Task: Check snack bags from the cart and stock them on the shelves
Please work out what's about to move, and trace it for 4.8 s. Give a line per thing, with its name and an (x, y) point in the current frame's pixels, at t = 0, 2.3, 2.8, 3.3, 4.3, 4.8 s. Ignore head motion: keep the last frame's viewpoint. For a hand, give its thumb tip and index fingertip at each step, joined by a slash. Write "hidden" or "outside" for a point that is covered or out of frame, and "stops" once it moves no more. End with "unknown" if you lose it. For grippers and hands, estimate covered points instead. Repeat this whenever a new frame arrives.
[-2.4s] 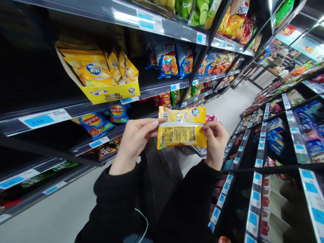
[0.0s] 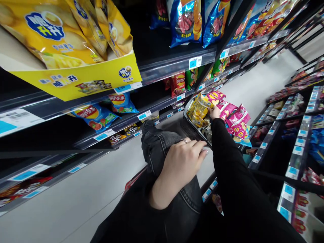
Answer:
yellow snack bag: hidden hidden (217, 204) (235, 191) (252, 235) (242, 211)
left hand: (206, 150)/(207, 146) (93, 118)/(142, 105) unknown

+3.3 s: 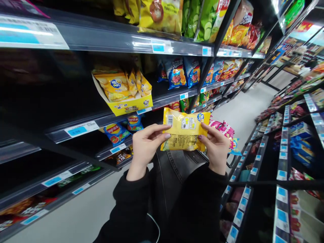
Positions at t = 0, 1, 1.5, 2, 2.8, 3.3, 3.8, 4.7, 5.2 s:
yellow snack bag: (185, 130) (186, 137) (188, 138) (186, 140) (188, 148) (179, 141) (183, 133) (181, 130) (183, 135)
left hand: (172, 133)/(169, 126) (176, 136)/(177, 136) (175, 132)/(173, 139) (174, 132)/(169, 141) (178, 143)/(166, 135) (171, 139)/(168, 135) (166, 134)/(164, 134) (168, 133)/(164, 130) (159, 134)/(162, 131)
right hand: (199, 135)/(201, 126) (205, 133)/(204, 140) (206, 131)/(208, 141) (198, 138)/(201, 141) (202, 137)/(213, 136) (191, 137)/(192, 132) (200, 133)/(200, 136) (196, 130)/(199, 128) (205, 132)/(204, 132)

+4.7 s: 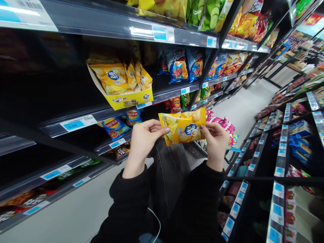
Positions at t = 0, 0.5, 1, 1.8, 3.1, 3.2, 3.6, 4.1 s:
yellow snack bag: (183, 127) (186, 132) (184, 126) (194, 129) hidden hidden hidden hidden
yellow snack bag: hidden hidden hidden hidden (145, 80) (145, 80) (145, 80) (146, 71)
left hand: (170, 129)/(165, 126) (161, 131)/(164, 128) (171, 128)/(161, 114) (177, 123)/(172, 119) (186, 138)/(183, 136) (187, 139)/(183, 137) (182, 139)/(180, 139) (165, 120)/(172, 120)
right hand: (200, 127)/(202, 125) (209, 129)/(209, 130) (201, 128)/(210, 124) (206, 131)/(204, 128) (205, 133)/(205, 133) (205, 133)/(205, 133) (149, 78)/(156, 80) (152, 64)/(154, 72)

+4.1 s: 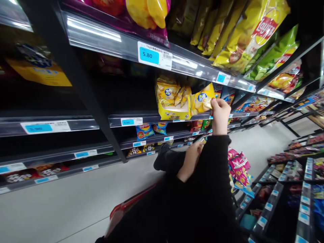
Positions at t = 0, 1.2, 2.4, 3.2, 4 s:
yellow snack bag: (203, 99) (229, 165) (232, 167) (227, 163) (231, 157)
left hand: (204, 141)/(206, 142) (236, 179)/(237, 161) (236, 167)/(228, 162) (224, 157)/(212, 164) (224, 159)/(218, 139)
right hand: (213, 98)/(210, 102) (240, 175)/(247, 163) (257, 169)/(256, 173) (250, 164)/(248, 173) (250, 168)/(258, 161)

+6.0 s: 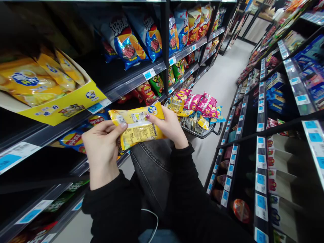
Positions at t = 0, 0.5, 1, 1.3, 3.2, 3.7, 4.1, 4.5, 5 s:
yellow snack bag: (139, 126) (168, 108) (177, 102) hidden hidden hidden hidden hidden hidden
yellow snack bag: hidden hidden hidden hidden (25, 67) (8, 63) (55, 116) (123, 127) (118, 127)
left hand: (130, 122)/(119, 119) (146, 124)/(147, 122) (145, 122)/(147, 121) (144, 122)/(147, 121) (144, 128)/(147, 129) (92, 122)/(107, 118) (17, 141)/(52, 112) (59, 149)/(92, 132) (67, 159)/(96, 130)

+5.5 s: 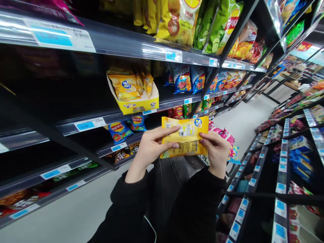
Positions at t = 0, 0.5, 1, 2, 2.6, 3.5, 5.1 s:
yellow snack bag: (185, 136) (185, 138) (184, 142) (187, 141) (193, 133) (182, 125) hidden
left hand: (181, 145)/(179, 128) (179, 139)/(183, 135) (179, 135)/(173, 144) (175, 136)/(175, 138) (172, 135)/(176, 134) (170, 128)/(163, 124) (167, 128)/(168, 129)
right hand: (199, 138)/(200, 135) (201, 134)/(200, 138) (201, 135)/(201, 140) (203, 133)/(204, 138) (211, 135)/(208, 135) (200, 127)/(201, 136) unknown

